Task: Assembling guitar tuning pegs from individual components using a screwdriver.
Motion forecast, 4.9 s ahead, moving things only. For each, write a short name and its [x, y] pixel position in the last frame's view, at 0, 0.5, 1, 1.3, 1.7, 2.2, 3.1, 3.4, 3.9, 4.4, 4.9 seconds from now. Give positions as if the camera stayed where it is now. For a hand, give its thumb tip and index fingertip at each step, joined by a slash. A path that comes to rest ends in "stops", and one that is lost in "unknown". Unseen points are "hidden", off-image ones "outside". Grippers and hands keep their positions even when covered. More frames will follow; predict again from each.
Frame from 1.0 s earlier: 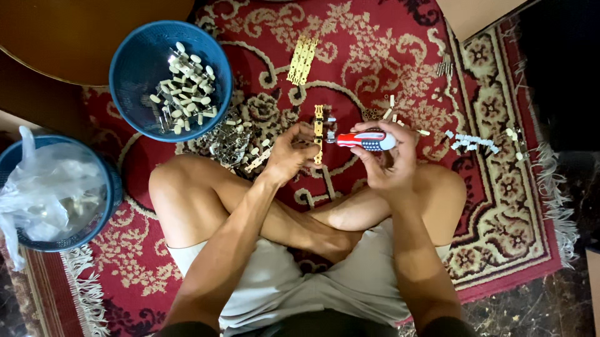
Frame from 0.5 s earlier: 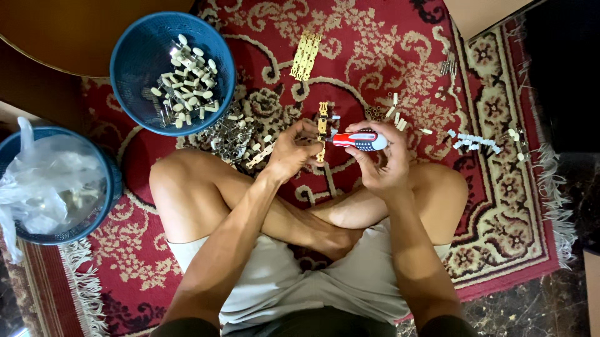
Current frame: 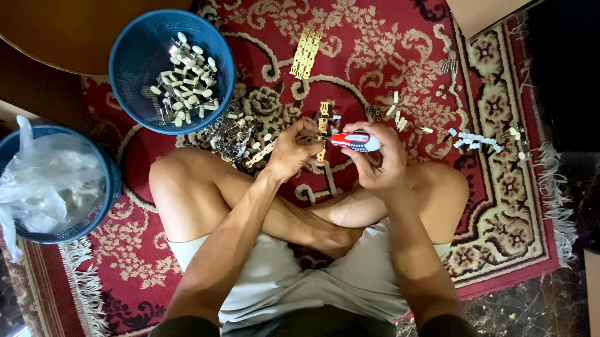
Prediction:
American flag screwdriver: [353, 140] [342, 142] [336, 143] stops
gold tuning peg assembly: [323, 131] [324, 133] [312, 124] [306, 120] [309, 118] [309, 119] stops
left hand: [325, 148]/[319, 132] [326, 151]/[320, 136] [313, 141]/[309, 128] [304, 131]/[302, 118] [304, 131]/[304, 120] [304, 130]/[306, 120] [307, 133]/[308, 122] stops
right hand: [345, 148]/[365, 124] [343, 155]/[350, 132] [344, 155]/[345, 144] [341, 148]/[340, 137] [333, 147]/[341, 137] [333, 152]/[342, 142] stops

